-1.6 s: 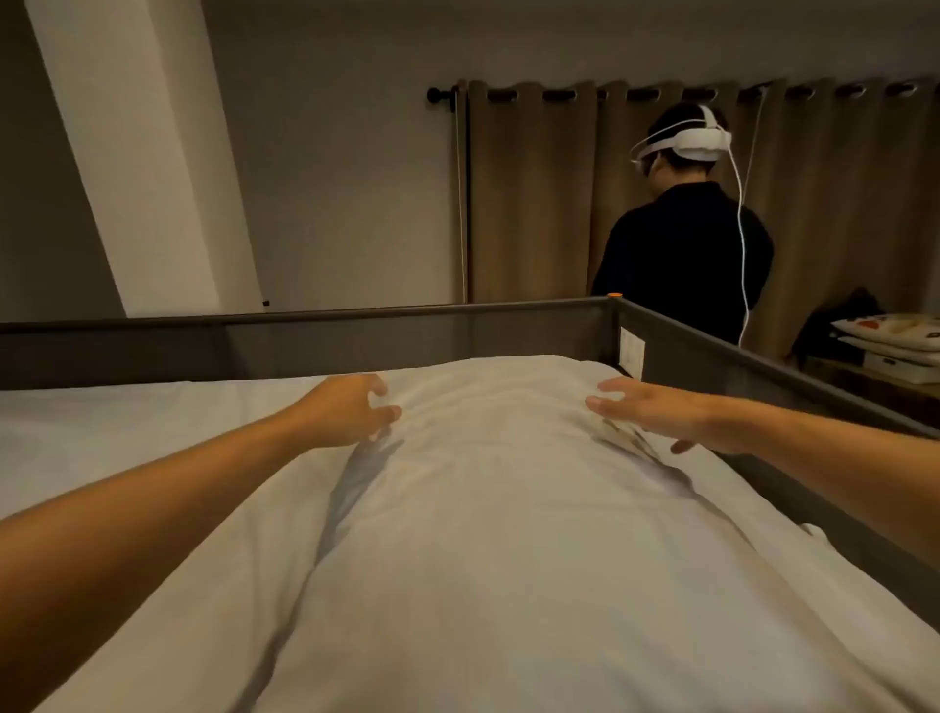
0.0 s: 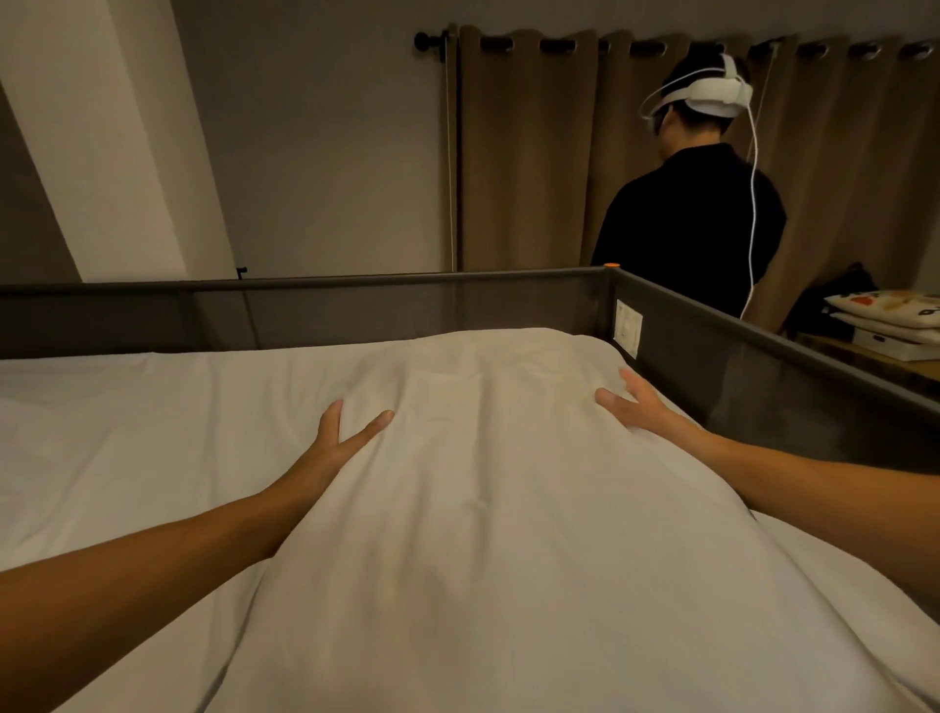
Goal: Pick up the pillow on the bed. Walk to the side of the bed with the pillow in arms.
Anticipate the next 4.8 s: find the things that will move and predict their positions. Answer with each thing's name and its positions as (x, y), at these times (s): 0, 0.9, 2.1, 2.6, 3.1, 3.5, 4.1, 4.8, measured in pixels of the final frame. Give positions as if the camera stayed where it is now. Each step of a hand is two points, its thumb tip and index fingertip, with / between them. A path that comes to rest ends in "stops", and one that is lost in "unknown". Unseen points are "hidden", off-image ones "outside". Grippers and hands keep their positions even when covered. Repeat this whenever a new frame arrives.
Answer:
white pillow: (514, 478) (504, 482) (480, 430) (379, 360) hidden hidden hidden hidden
left hand: (390, 405)/(350, 385) (431, 430)/(413, 375) (404, 346)/(401, 289) (241, 205)/(238, 118) unknown
right hand: (583, 384)/(611, 369) (581, 426)/(560, 379) (548, 342)/(536, 293) (490, 232)/(457, 141) outside unknown

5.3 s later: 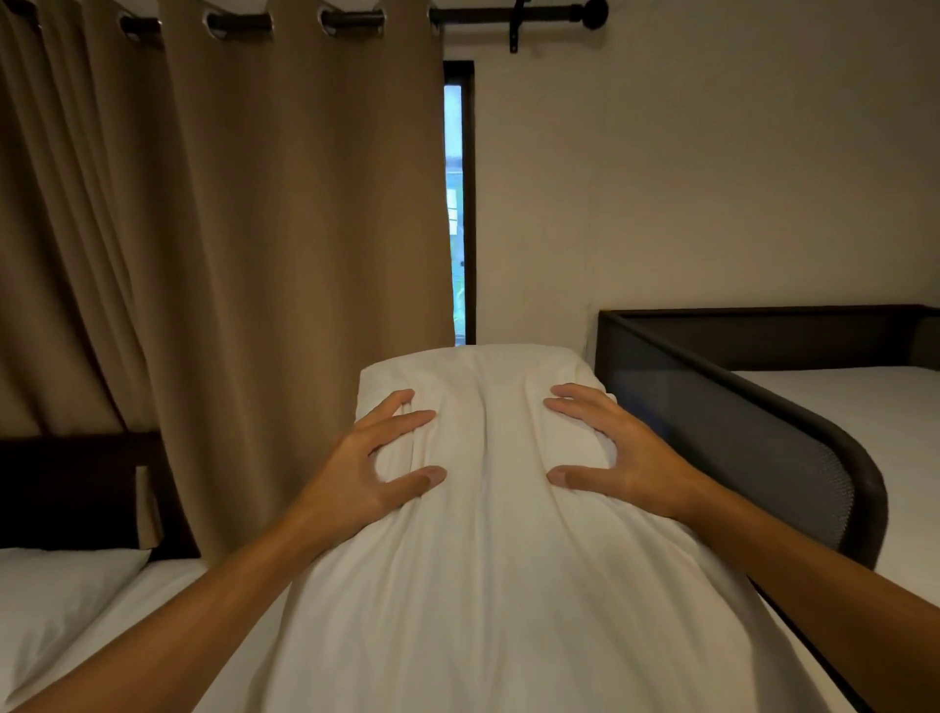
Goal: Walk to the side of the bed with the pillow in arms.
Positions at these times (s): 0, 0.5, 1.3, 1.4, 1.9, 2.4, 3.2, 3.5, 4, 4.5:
white pillow: (499, 507) (477, 451) (517, 397) (520, 395) (544, 357) (575, 319) (635, 290) (670, 286) (712, 269) (752, 274)
left hand: (440, 469)/(434, 407) (427, 415)/(429, 370) (483, 369)/(480, 335) (487, 364)/(484, 332) (514, 325)/(512, 293) (545, 287)/(550, 259) (612, 261)/(626, 236) (647, 250)/(664, 233) (690, 229)/(709, 215) (734, 241)/(755, 228)
right hand: (550, 472)/(546, 397) (513, 422)/(518, 367) (547, 377)/(549, 340) (550, 372)/(551, 336) (576, 336)/(579, 299) (602, 295)/(611, 261) (661, 263)/(680, 233) (703, 253)/(718, 230) (752, 230)/(766, 212) (787, 242)/(812, 225)

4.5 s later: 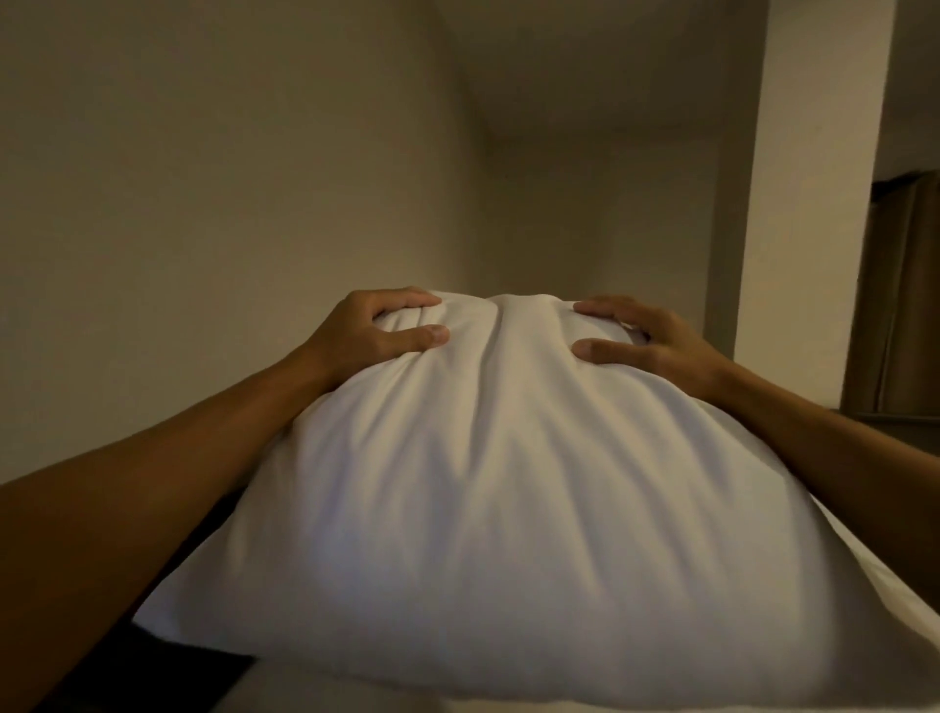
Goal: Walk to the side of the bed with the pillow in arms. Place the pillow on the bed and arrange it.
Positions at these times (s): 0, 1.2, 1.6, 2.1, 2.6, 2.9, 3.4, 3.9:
white pillow: (511, 419) (462, 513) (466, 521) (473, 516) (489, 530) (483, 534) (483, 524) (493, 529)
left hand: (443, 339)/(446, 307) (429, 466)/(436, 444) (430, 479)/(436, 458) (433, 475)/(440, 451) (435, 456)/(420, 443) (404, 475)/(403, 484) (469, 432)/(472, 426) (435, 468)/(431, 459)
right hand: (580, 346)/(568, 307) (495, 485)/(514, 447) (507, 501)/(522, 467) (517, 483)/(531, 463) (560, 480)/(585, 479) (584, 504)/(587, 503) (507, 435)/(527, 422) (568, 490)/(591, 486)

